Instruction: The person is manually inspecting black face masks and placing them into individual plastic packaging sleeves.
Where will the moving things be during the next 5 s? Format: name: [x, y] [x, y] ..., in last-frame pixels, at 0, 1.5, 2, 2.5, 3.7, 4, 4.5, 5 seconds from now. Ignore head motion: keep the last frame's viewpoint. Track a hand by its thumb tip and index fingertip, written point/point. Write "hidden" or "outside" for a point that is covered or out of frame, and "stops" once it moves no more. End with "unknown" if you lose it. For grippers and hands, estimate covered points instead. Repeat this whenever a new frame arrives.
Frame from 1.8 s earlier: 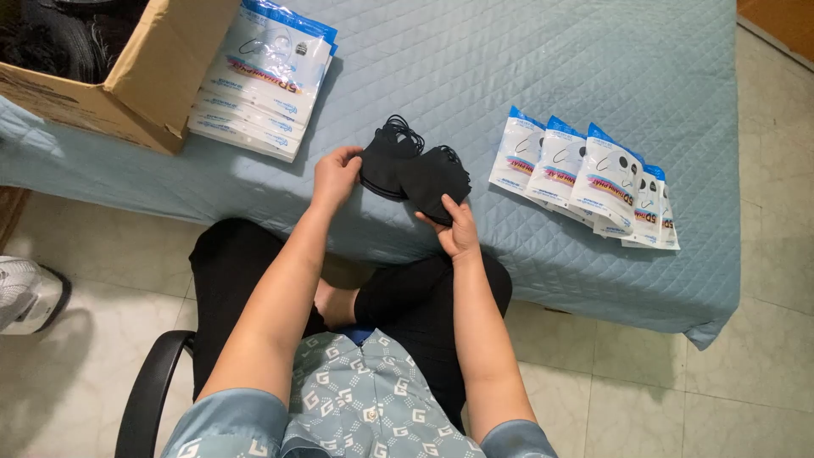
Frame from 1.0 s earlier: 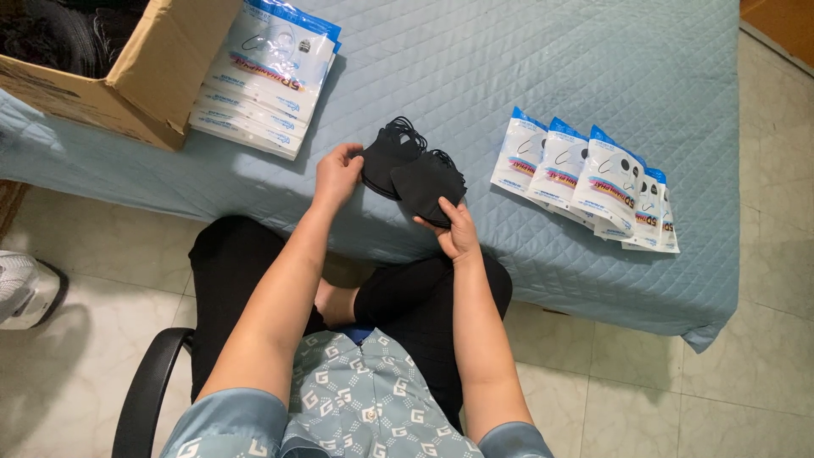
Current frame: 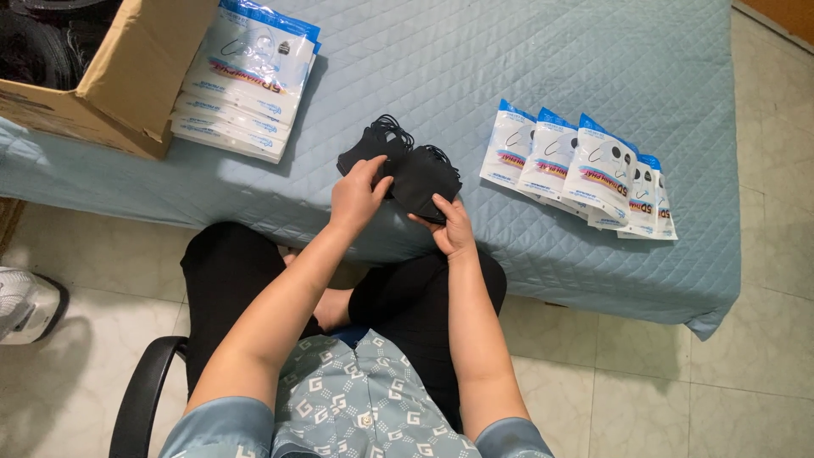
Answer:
bunch of black face masks: [426, 182] [447, 179] [446, 179] [443, 180] [427, 186] [433, 189] [452, 178] [449, 179]
black face mask: hidden hidden hidden hidden hidden [413, 182] [384, 149] [379, 160]
left hand: [389, 178]/[384, 158] [351, 161]/[351, 150] [352, 162]/[352, 152] [349, 161]/[346, 148] [392, 177]/[394, 168] [385, 176]/[388, 170] [355, 149]/[357, 143] [348, 161]/[347, 148]
right hand: [435, 196]/[436, 186] [456, 189]/[457, 182] [454, 190]/[456, 184] [451, 191]/[454, 184] [436, 196]/[437, 184] [440, 193]/[439, 182] [459, 188]/[461, 182] [457, 189]/[459, 182]

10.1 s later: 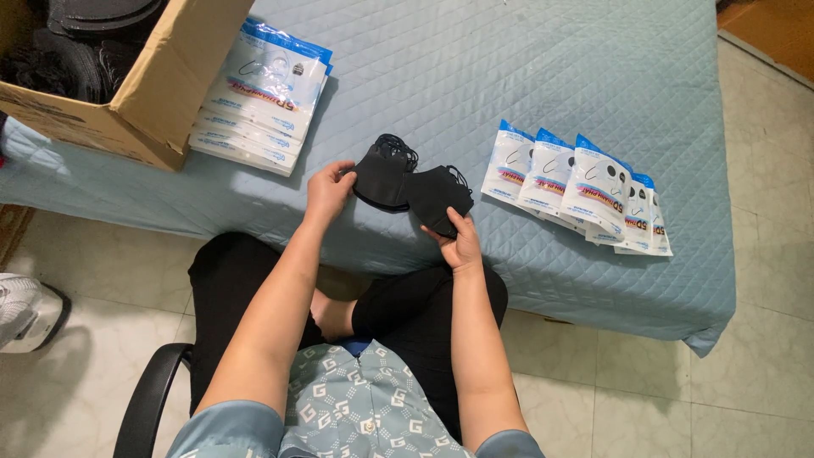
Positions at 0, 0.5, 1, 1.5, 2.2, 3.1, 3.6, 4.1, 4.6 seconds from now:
black face mask: hidden hidden hidden [427, 186] [384, 173] [381, 173] stops
left hand: [355, 177]/[354, 166] [361, 172]/[363, 162] [396, 189]/[394, 174] [396, 176]/[396, 171] [354, 174]/[355, 163] [351, 172]/[352, 163] [352, 171]/[352, 163] [363, 175]/[365, 165] [404, 194]/[399, 179]
right hand: [449, 209]/[449, 199] [444, 211]/[444, 199] [440, 211]/[441, 197] [449, 205]/[448, 196] [460, 202]/[461, 197] [463, 200]/[454, 198] [457, 202]/[449, 198] [446, 207]/[443, 197] [442, 208]/[441, 196]

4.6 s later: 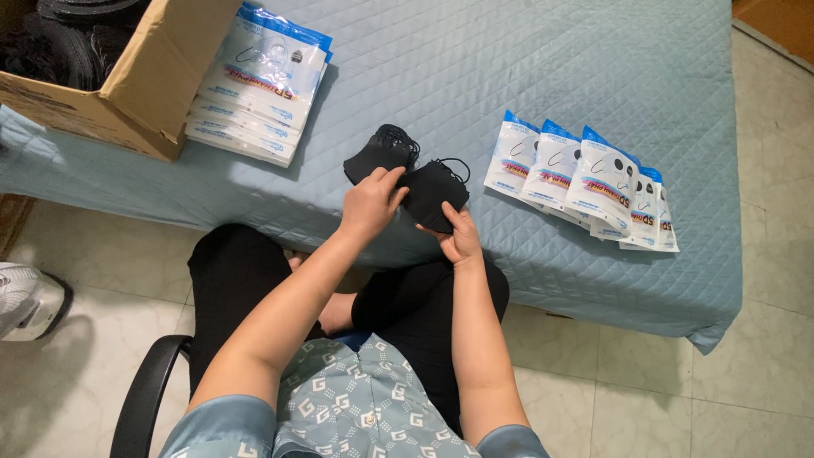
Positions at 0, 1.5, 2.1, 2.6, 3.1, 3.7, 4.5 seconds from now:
bunch of black face masks: [434, 195] [451, 189] [448, 190] [444, 191] [437, 193] [438, 191] [452, 187]
black face mask: hidden hidden hidden hidden hidden [434, 189] [385, 165]
left hand: [405, 187]/[401, 172] [358, 169]/[356, 157] [358, 169]/[356, 155] [353, 167]/[349, 153] [401, 176]/[398, 159] [405, 178]/[406, 172] [354, 165]/[354, 156]
right hand: [444, 202]/[443, 190] [465, 195]/[461, 190] [472, 192]/[457, 191] [461, 194]/[452, 190] [450, 197]/[443, 193] [453, 194]/[448, 188] [466, 194]/[464, 189]

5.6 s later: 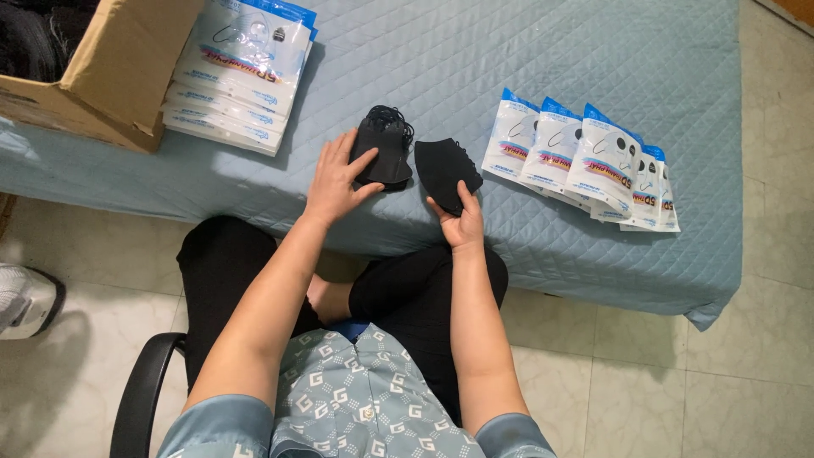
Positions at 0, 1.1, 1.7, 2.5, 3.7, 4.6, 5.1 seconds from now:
bunch of black face masks: [446, 172] [448, 187] [448, 199] [443, 204] [439, 207] [432, 207] [445, 209]
left hand: [383, 184]/[376, 149] [346, 275]/[363, 257] [342, 285]/[332, 277] [343, 296]/[340, 288] [352, 286]/[356, 276] [405, 210]/[399, 189] [377, 178]/[380, 168]
right hand: [461, 179]/[458, 174] [460, 195]/[458, 188] [458, 209]/[460, 200] [454, 213]/[455, 203] [446, 220]/[448, 209] [437, 218]/[439, 207] [444, 215]/[443, 208]

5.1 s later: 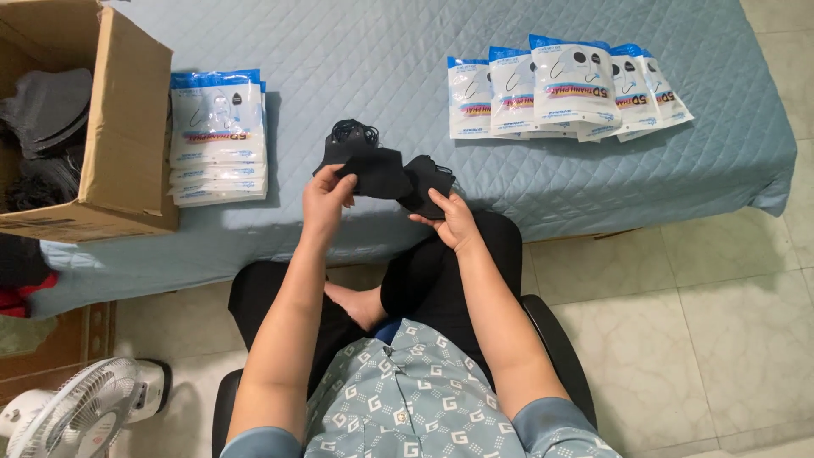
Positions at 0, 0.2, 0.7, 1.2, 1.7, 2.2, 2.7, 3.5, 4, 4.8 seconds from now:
bunch of black face masks: [427, 184] [425, 180] [428, 181] [423, 161] [420, 168] [413, 177] [411, 178] [425, 162] [424, 165] [412, 172]
black face mask: [374, 172] [347, 154] [352, 162] [351, 161] [347, 158] [347, 158] [347, 158] hidden hidden hidden
black face mask: hidden hidden hidden hidden hidden hidden [407, 177] [351, 157] [353, 158] [343, 152]
left hand: [353, 179]/[352, 170] [328, 167]/[320, 154] [333, 175]/[324, 162] [333, 175]/[325, 163] [326, 177]/[312, 166] [384, 182]/[377, 168] [379, 184]/[378, 172] [319, 169]/[318, 159] [323, 174]/[320, 163] [372, 181]/[363, 159]
right hand: [429, 190]/[427, 185] [437, 188]/[435, 181] [439, 187]/[437, 179] [447, 154]/[433, 156] [437, 164]/[427, 167] [425, 173]/[417, 175] [425, 171]/[418, 172] [444, 161]/[437, 158] [452, 154]/[435, 158] [437, 163]/[422, 164]

